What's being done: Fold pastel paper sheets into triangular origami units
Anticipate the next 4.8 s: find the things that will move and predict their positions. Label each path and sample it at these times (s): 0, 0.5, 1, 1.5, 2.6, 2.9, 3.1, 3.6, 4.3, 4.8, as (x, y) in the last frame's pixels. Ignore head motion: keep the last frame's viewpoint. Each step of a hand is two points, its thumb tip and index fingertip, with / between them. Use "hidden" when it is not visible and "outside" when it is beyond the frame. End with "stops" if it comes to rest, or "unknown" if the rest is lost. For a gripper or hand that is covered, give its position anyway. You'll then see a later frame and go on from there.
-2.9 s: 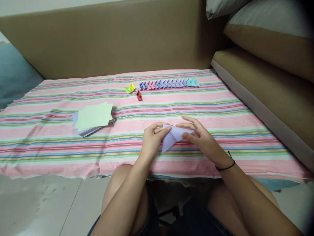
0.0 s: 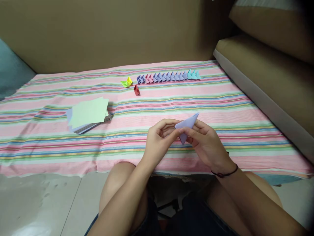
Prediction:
left hand: (186, 130)/(183, 123) (183, 128)/(184, 122) (182, 126)/(183, 127) (183, 130)/(180, 128) (181, 129)/(179, 128) (182, 130)/(179, 129) (181, 130)/(178, 129) (181, 130)/(178, 129) (182, 129)/(176, 124) (177, 127)/(169, 121)

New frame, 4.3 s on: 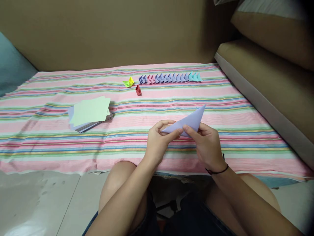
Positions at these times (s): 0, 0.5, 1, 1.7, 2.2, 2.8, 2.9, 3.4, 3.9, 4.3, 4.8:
lavender folded paper sheet: (189, 123) (193, 123) (191, 123) (191, 122) (197, 123) (193, 121) (193, 121) (194, 120) (200, 119) (193, 121) (184, 132)
left hand: (184, 130)/(177, 125) (179, 127)/(171, 121) (179, 126)/(177, 126) (179, 126)/(177, 126) (181, 127)/(179, 123) (174, 123)/(176, 122) (173, 122)/(174, 121) (177, 124)/(179, 122) (178, 127)/(171, 125) (182, 131)/(176, 120) (182, 137)/(181, 139)
right hand: (185, 127)/(184, 127) (190, 125)/(190, 124) (189, 126)/(189, 124) (189, 125)/(188, 124) (192, 126)/(193, 124) (192, 123)/(190, 123) (191, 124)/(190, 123) (191, 122)/(190, 122) (194, 122)/(194, 122) (188, 125)/(188, 123) (182, 135)/(181, 135)

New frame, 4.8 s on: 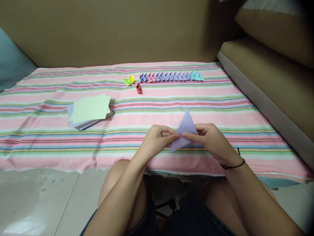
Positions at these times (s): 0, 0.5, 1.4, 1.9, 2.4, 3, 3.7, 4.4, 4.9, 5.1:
lavender folded paper sheet: (185, 131) (177, 115) (182, 117) (178, 113) (176, 112) (181, 116) stops
left hand: (184, 136)/(182, 138) (177, 122)/(176, 125) (181, 123)/(178, 127) (176, 121)/(175, 124) (175, 119)/(174, 123) (180, 122)/(179, 126) stops
right hand: (183, 135)/(182, 134) (175, 133)/(175, 133) (178, 130)/(173, 135) (175, 133)/(171, 139) (172, 134)/(170, 139) (179, 128)/(176, 134) (186, 123)/(187, 128) (192, 119)/(192, 126) (197, 115)/(190, 123) (198, 114)/(191, 118)

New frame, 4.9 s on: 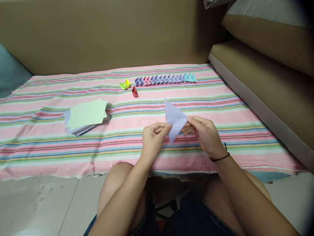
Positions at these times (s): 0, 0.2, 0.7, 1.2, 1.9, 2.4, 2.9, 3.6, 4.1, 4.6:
lavender folded paper sheet: (175, 120) (174, 119) (175, 121) (181, 125) (173, 139) (165, 132) (171, 140) (174, 140) (172, 130) (174, 126)
left hand: (173, 125)/(172, 128) (172, 125)/(171, 127) (173, 124)/(172, 127) (164, 119)/(162, 123) (169, 128)/(171, 131) (158, 121)/(157, 122) (169, 129)/(169, 131) (174, 131)/(170, 129) (171, 124)/(166, 128) (173, 130)/(167, 129)
right hand: (189, 116)/(183, 123) (190, 115)/(184, 119) (187, 119)/(185, 121) (190, 118)/(187, 116) (175, 132)/(174, 133) (185, 128)/(184, 128) (177, 133)/(176, 137) (181, 131)/(181, 135) (175, 131)/(173, 125) (177, 124)/(177, 121)

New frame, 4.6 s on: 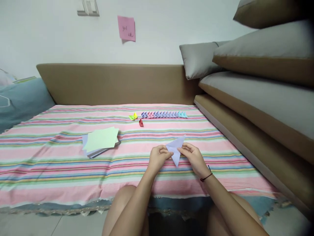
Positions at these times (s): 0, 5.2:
lavender folded paper sheet: (176, 150) (169, 147)

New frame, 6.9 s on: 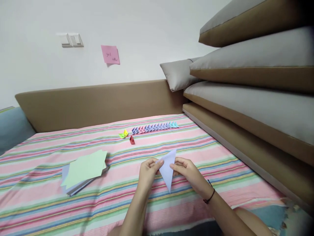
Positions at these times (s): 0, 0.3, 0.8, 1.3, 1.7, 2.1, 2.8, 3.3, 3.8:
lavender folded paper sheet: (168, 168) (170, 170) (173, 177) (169, 187) (172, 186) stops
left hand: (165, 159)/(163, 165) (166, 161)/(166, 165) (172, 166)/(171, 168) (170, 164)/(170, 167) (177, 171)/(173, 169) (172, 164)/(173, 165) (171, 162)/(173, 163) (168, 161)/(172, 162) (172, 163)/(172, 165)
right hand: (170, 166)/(169, 166) (171, 167)/(172, 168) (171, 172)/(171, 174) (166, 183)/(175, 185) (168, 181)/(178, 183) (169, 182)/(181, 182) (169, 181)/(180, 182) (169, 183)/(177, 185) (169, 182)/(176, 184)

